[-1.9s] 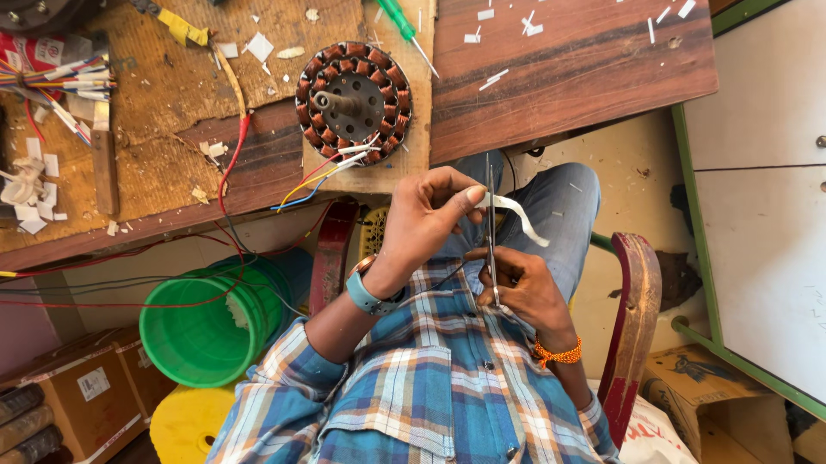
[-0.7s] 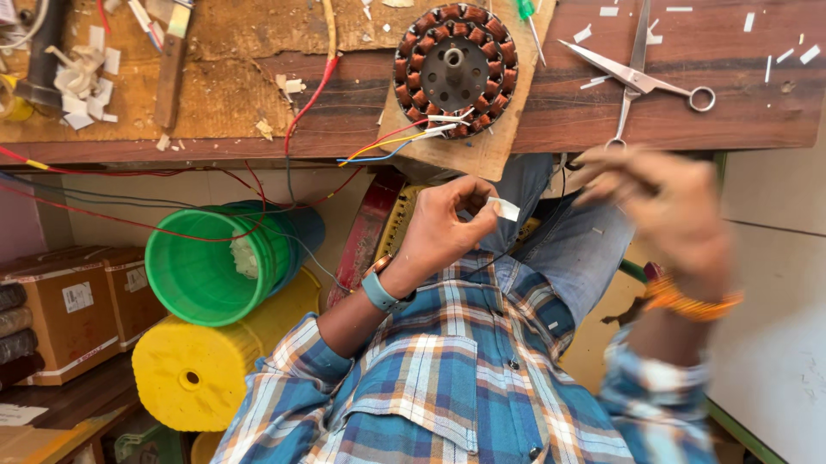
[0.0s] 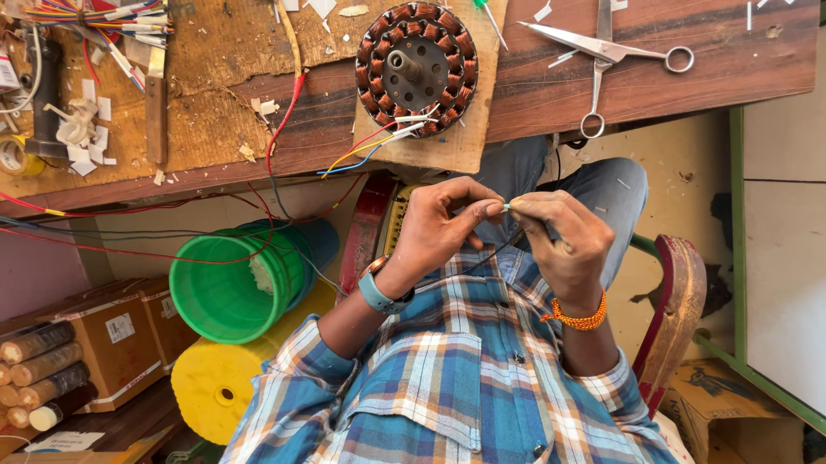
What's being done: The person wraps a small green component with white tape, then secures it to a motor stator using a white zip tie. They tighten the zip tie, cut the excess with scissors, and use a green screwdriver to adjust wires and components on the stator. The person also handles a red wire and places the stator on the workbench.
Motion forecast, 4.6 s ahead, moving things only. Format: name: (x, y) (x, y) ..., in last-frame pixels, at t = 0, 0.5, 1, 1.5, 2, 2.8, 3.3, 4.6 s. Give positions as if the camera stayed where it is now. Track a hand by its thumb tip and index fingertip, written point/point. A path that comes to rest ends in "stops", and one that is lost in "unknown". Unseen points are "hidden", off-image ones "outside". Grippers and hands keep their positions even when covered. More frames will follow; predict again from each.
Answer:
steel scissors: (605, 50) (605, 50) (605, 50) (605, 50) (605, 50) (605, 50) (605, 50) (628, 43)
small green and white insulation piece: (506, 208) (502, 218) (505, 227) (516, 203) (515, 197) (513, 190) (509, 198) (519, 193)
left hand: (497, 204)/(505, 200) (497, 225)/(509, 180) (500, 231)/(504, 216) (512, 210)/(519, 186) (506, 202)/(514, 191) (499, 207)/(512, 185) (500, 205)/(507, 188) (516, 189)/(523, 190)
right hand: (514, 207)/(521, 203) (513, 218)/(516, 208) (517, 224)/(519, 221) (526, 205)/(536, 198) (519, 209)/(523, 190) (523, 195)/(524, 195) (517, 201)/(514, 202) (636, 109)/(695, 28)

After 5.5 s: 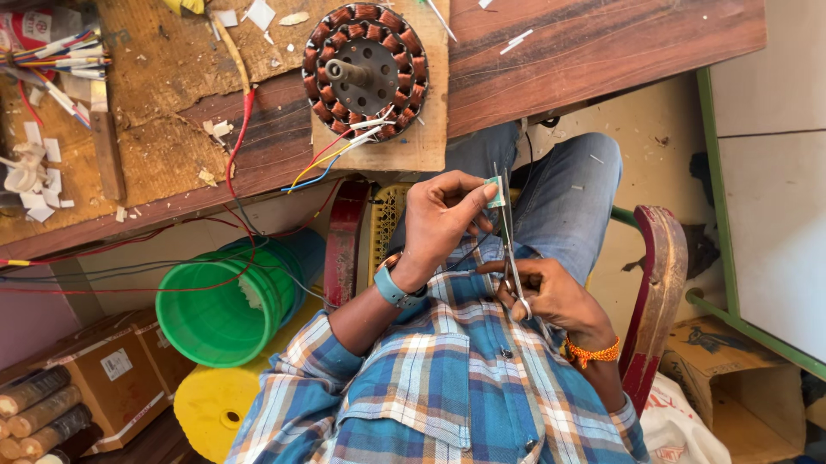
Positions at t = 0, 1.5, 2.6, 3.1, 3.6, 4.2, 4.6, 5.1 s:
steel scissors: (507, 245) (589, 15) stops
small green and white insulation piece: (496, 192) (482, 208) (382, 105) (388, 98) hidden hidden hidden hidden
left hand: (491, 189)/(492, 191) (475, 210)/(472, 212) (375, 141)/(359, 87) (366, 128)/(370, 86) (366, 129)/(369, 105) (374, 136)/(374, 108) (384, 142)/(382, 112) (379, 138)/(381, 102)
right hand: (507, 319)/(482, 273) (492, 203)/(479, 191) (402, 82)/outside (399, 90)/outside (392, 95)/(366, 12) (406, 114)/(400, 100) (412, 114)/(402, 100) (404, 117)/(396, 105)

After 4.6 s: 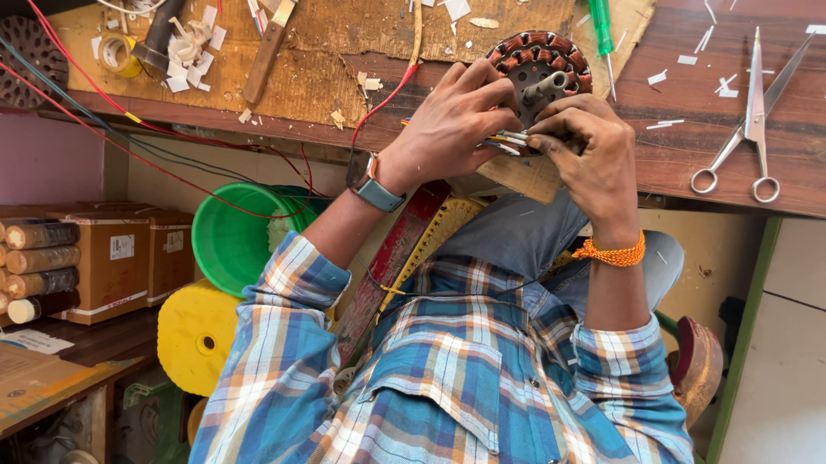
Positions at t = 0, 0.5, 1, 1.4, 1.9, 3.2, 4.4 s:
left hand: (497, 154)/(512, 129) (495, 149)/(518, 120) (502, 142)/(510, 129) (503, 130)/(515, 124) (489, 137)/(508, 118) (504, 158)/(516, 117) (496, 148)/(513, 121)
right hand: (535, 142)/(535, 127) (528, 141)/(530, 128) (530, 140)/(533, 127) (530, 136)/(534, 125) (520, 132)/(526, 118) (528, 140)/(531, 127) (521, 138)/(528, 125)

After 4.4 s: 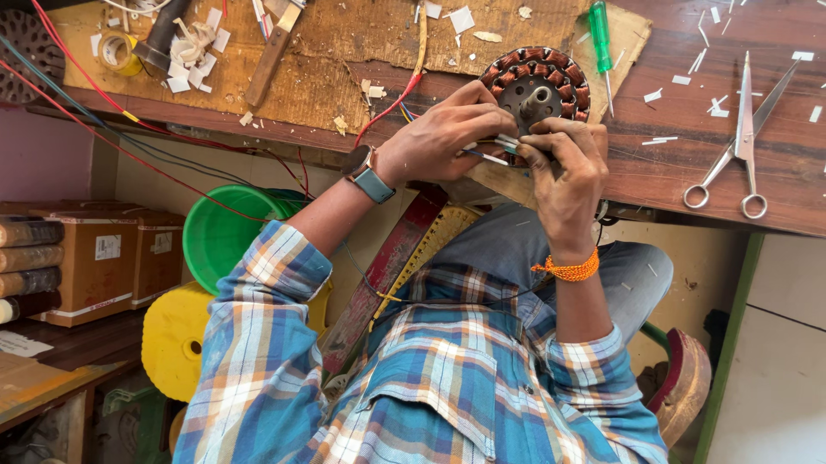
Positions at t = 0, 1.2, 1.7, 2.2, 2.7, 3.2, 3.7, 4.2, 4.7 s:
left hand: (494, 157)/(512, 131) (506, 157)/(511, 138) (510, 152)/(519, 135) (511, 148)/(520, 131) (512, 150)/(519, 131) (513, 157)/(522, 136) (502, 148)/(515, 139) (517, 149)/(524, 136) (512, 153)/(521, 139)
right hand: (519, 147)/(526, 136) (520, 153)/(531, 143) (539, 155)/(547, 140) (539, 139)/(541, 125) (529, 142)/(541, 123) (533, 147)/(538, 126) (615, 125)/(637, 101) (612, 89)/(607, 65) (537, 146)/(543, 124)

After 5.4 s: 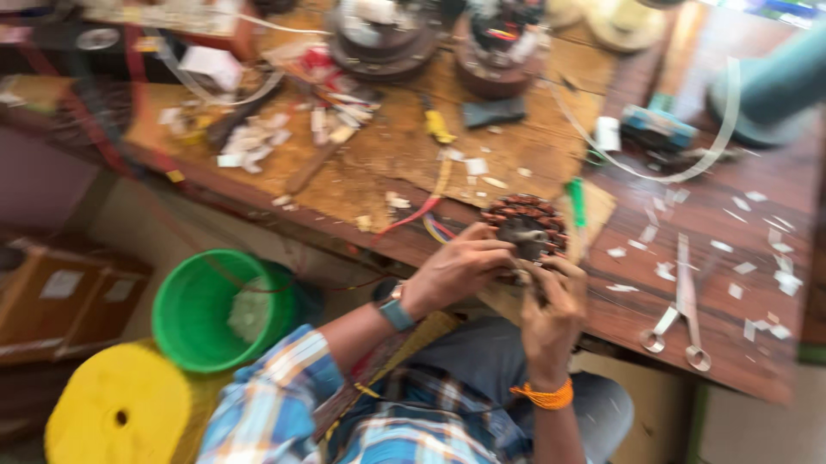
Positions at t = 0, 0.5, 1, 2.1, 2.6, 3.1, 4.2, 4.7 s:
red and clear plastic packet: (310, 68) (310, 68) (310, 68) (328, 80) (317, 85) (305, 90) stops
white zip tie: hidden hidden hidden hidden hidden hidden (289, 110) (337, 201)
left hand: (506, 281)/(510, 269) (505, 270)/(519, 262) (506, 264)/(516, 253) (311, 53)/(258, 24) unknown

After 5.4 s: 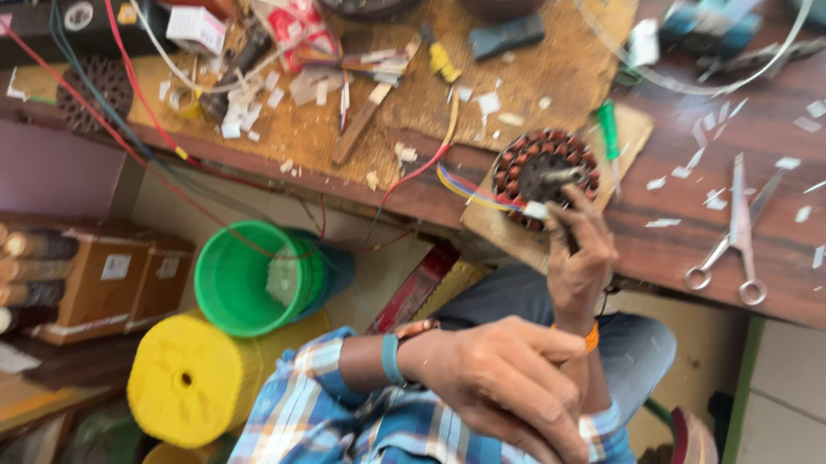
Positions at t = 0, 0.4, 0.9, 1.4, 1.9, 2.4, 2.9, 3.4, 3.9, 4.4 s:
white zip tie: hidden hidden hidden hidden (580, 458) (589, 273) (527, 278) (515, 264) (499, 252) (509, 269)
left hand: outside/(578, 459) (531, 227)/(545, 204) (524, 227)/(531, 207) (530, 229)/(533, 218) (525, 231)/(523, 222) stops
right hand: (547, 219)/(551, 207) (549, 224)/(552, 210) (552, 222)/(553, 208) (553, 224)/(555, 207) outside (572, 311)/(590, 307) (508, 314)/(521, 312) (496, 294)/(503, 290) (479, 289)/(488, 280) (490, 307)/(496, 304)

